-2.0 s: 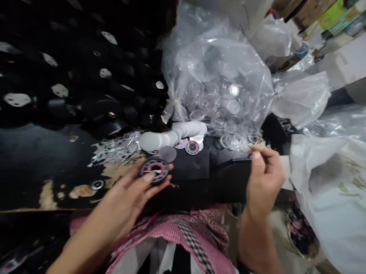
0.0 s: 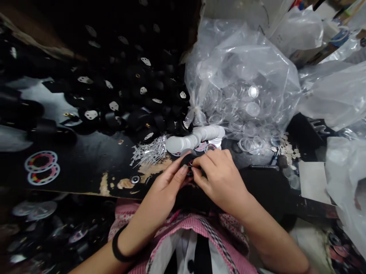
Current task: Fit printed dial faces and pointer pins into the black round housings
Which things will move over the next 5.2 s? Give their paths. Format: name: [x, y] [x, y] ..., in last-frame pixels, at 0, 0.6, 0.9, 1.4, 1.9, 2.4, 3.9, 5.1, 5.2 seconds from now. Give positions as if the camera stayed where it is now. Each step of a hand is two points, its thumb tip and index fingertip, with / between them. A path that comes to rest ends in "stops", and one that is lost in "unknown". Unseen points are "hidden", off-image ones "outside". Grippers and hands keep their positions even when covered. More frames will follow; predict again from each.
black round housing with dial: [188, 164] [187, 161] [184, 161] [185, 171] [155, 192] hidden hidden hidden hidden
black round housing: hidden hidden hidden hidden hidden hidden [174, 166] [123, 177] [121, 178]
printed dial face with grey back: [186, 156] [186, 156] [186, 156] [186, 156] [186, 156] [186, 156] [178, 167] [126, 176] [123, 177]
clear round cover: hidden hidden [210, 132] [186, 173] hidden hidden hidden hidden hidden
white pointer pin: [192, 167] [187, 163] [184, 160] hidden hidden hidden hidden hidden hidden
left hand: [186, 164]/[189, 154] [180, 162]/[185, 156] [176, 157]/[185, 156] [193, 171]/[194, 156] [165, 192]/[171, 180] [97, 136]/[91, 124] [170, 165]/[173, 157] [125, 175]/[127, 170] [123, 177]/[125, 171]
right hand: [193, 166]/[193, 168] [218, 132]/[209, 125] [211, 135]/[205, 129] [189, 146]/[190, 161] [142, 180]/[165, 180] [151, 181]/[159, 188] [179, 160]/[184, 162] [153, 162]/[156, 161] [153, 164]/[157, 163]

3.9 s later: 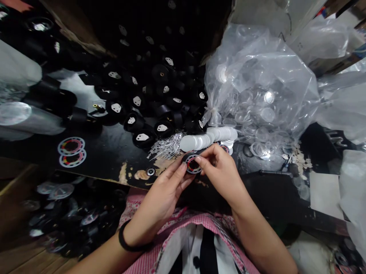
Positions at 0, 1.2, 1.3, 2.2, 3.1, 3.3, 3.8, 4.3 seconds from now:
black round housing: [192, 163] [144, 168] [142, 168] [151, 156] [180, 165] [182, 167] [208, 170] [210, 169]
printed dial face with grey back: [193, 164] [141, 167] [139, 168] [150, 156] hidden hidden [210, 169] [211, 168]
white pointer pin: hidden hidden hidden [179, 163] [182, 173] [184, 174] [208, 170] hidden
left hand: [189, 161]/[190, 154] [146, 166]/[147, 161] [144, 167]/[146, 162] [160, 158]/[160, 150] [186, 174]/[182, 159] [186, 176]/[182, 160] [206, 166]/[209, 166] [211, 167]/[212, 167]
right hand: [196, 158]/[200, 159] [169, 157]/[172, 156] [170, 158]/[172, 158] [181, 163]/[181, 167] [188, 171]/[194, 182] [187, 171]/[192, 183] [288, 166]/[281, 162] [222, 164]/[216, 176]

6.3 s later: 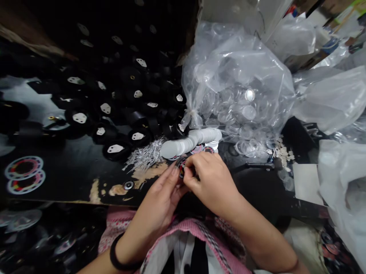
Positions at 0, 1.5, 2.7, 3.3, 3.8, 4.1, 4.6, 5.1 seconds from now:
black round housing: [184, 168] [176, 182] hidden hidden hidden hidden hidden hidden
black round housing: [116, 151] [116, 151] [128, 164] [140, 171] [154, 163] [153, 162] [158, 166] [161, 162]
left hand: [180, 167]/[183, 163] [175, 188]/[176, 173] [125, 162]/[125, 156] [128, 164]/[144, 160] [139, 156]/[157, 151] [137, 156]/[157, 150] [142, 157]/[163, 154] [147, 156]/[162, 150]
right hand: [186, 167]/[186, 171] [182, 158]/[184, 173] [189, 152]/[184, 142] [172, 157]/[170, 143] [177, 157]/[173, 151] [190, 151]/[185, 144] [186, 148]/[183, 140] [193, 144]/[191, 134]

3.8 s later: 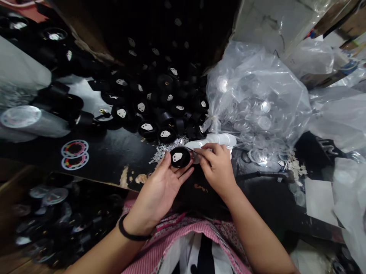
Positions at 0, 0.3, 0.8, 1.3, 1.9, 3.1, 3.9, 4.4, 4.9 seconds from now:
black round housing: [180, 158] [179, 157] [185, 160] [188, 157] [189, 159] [186, 180] [138, 178] [142, 176] [154, 165]
printed dial face with grey back: hidden [211, 156] [207, 156] [211, 151] [192, 159] [186, 184] [137, 178] [142, 175] [152, 165]
left hand: [169, 150]/[183, 147] [168, 150]/[183, 147] [173, 151]/[189, 150] [178, 150]/[189, 147] [186, 156]/[191, 152] [187, 184]/[188, 171] [139, 174]/[141, 166] [142, 174]/[141, 166] [151, 164]/[154, 158]
right hand: [199, 155]/[194, 149] [210, 151]/[206, 144] [209, 148]/[206, 141] [215, 145]/[213, 136] [200, 155]/[196, 153] [193, 176]/[192, 171] [167, 164]/[171, 164] [168, 162]/[171, 163] [176, 165]/[179, 168]

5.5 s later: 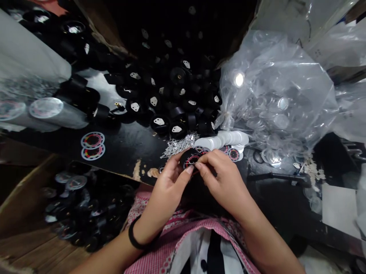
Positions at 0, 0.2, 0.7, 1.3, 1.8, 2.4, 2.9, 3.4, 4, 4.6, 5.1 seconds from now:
black round housing: [190, 161] [190, 162] [186, 166] [216, 177] [216, 179] [216, 178] [210, 174] [206, 173] [208, 170] [208, 181] [208, 182]
printed dial face with grey back: [192, 163] [192, 165] [188, 170] [216, 176] [216, 179] [216, 178] [210, 174] [209, 172] [208, 169] [208, 177] [209, 184]
thin black pressing tool: [287, 176] [287, 176] [287, 176] [253, 178] [224, 182] [272, 174] [285, 179] stops
clear round cover: [220, 158] [220, 158] [220, 158] [220, 158] [220, 158] [220, 158] [220, 158] [220, 158] [208, 169] [210, 183] [209, 185]
white pointer pin: [193, 164] [194, 168] [189, 172] [216, 175] [216, 179] [216, 178] [209, 174] hidden hidden hidden hidden
left hand: [193, 164]/[191, 152] [196, 168]/[192, 158] [190, 171]/[188, 161] [211, 170]/[217, 174] [214, 174]/[217, 174] [212, 173]/[216, 173] [204, 169]/[209, 167] [207, 173]/[208, 168] [200, 163]/[206, 162] [216, 184]/[214, 165] [215, 184]/[214, 167]
right hand: [198, 163]/[198, 169] [199, 166]/[200, 175] [194, 173]/[205, 187] [271, 174]/[272, 175] [229, 190]/[226, 207] [291, 172]/[287, 169] [229, 178]/[224, 176] [212, 175]/[211, 178] [219, 169]/[213, 158] [215, 160]/[213, 172] [216, 158]/[213, 173]

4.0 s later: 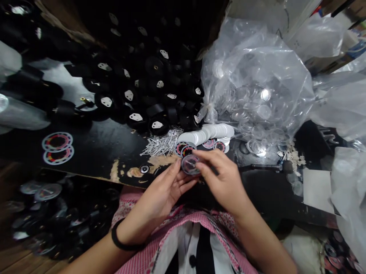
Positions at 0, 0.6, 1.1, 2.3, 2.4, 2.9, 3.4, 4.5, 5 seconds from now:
black round housing: [191, 165] [191, 176] [192, 177] hidden hidden hidden hidden hidden hidden
black round housing: [157, 126] [157, 126] [157, 126] [157, 126] [157, 126] [161, 127] [138, 141] [181, 167] [150, 167]
printed dial face with grey back: [191, 164] [192, 173] [192, 180] hidden hidden hidden hidden hidden hidden
printed dial face with grey back: [187, 151] [187, 151] [187, 151] [187, 151] [189, 153] [195, 152] hidden [180, 169] [150, 166]
clear round cover: [191, 164] [193, 178] [192, 180] hidden hidden hidden hidden hidden hidden
left hand: [183, 159]/[190, 158] [199, 179]/[199, 160] [198, 179]/[199, 162] [159, 130]/[151, 113] [158, 131]/[151, 118] [164, 132]/[159, 118] [147, 139]/[138, 129] [180, 172]/[182, 159] [152, 166]/[154, 160]
right hand: [202, 163]/[196, 152] [196, 154]/[196, 167] [198, 152]/[197, 167] [192, 157]/[193, 147] [189, 158]/[192, 143] [199, 147]/[198, 145] [187, 145]/[182, 139] [184, 164]/[188, 160] [175, 149]/[178, 151]

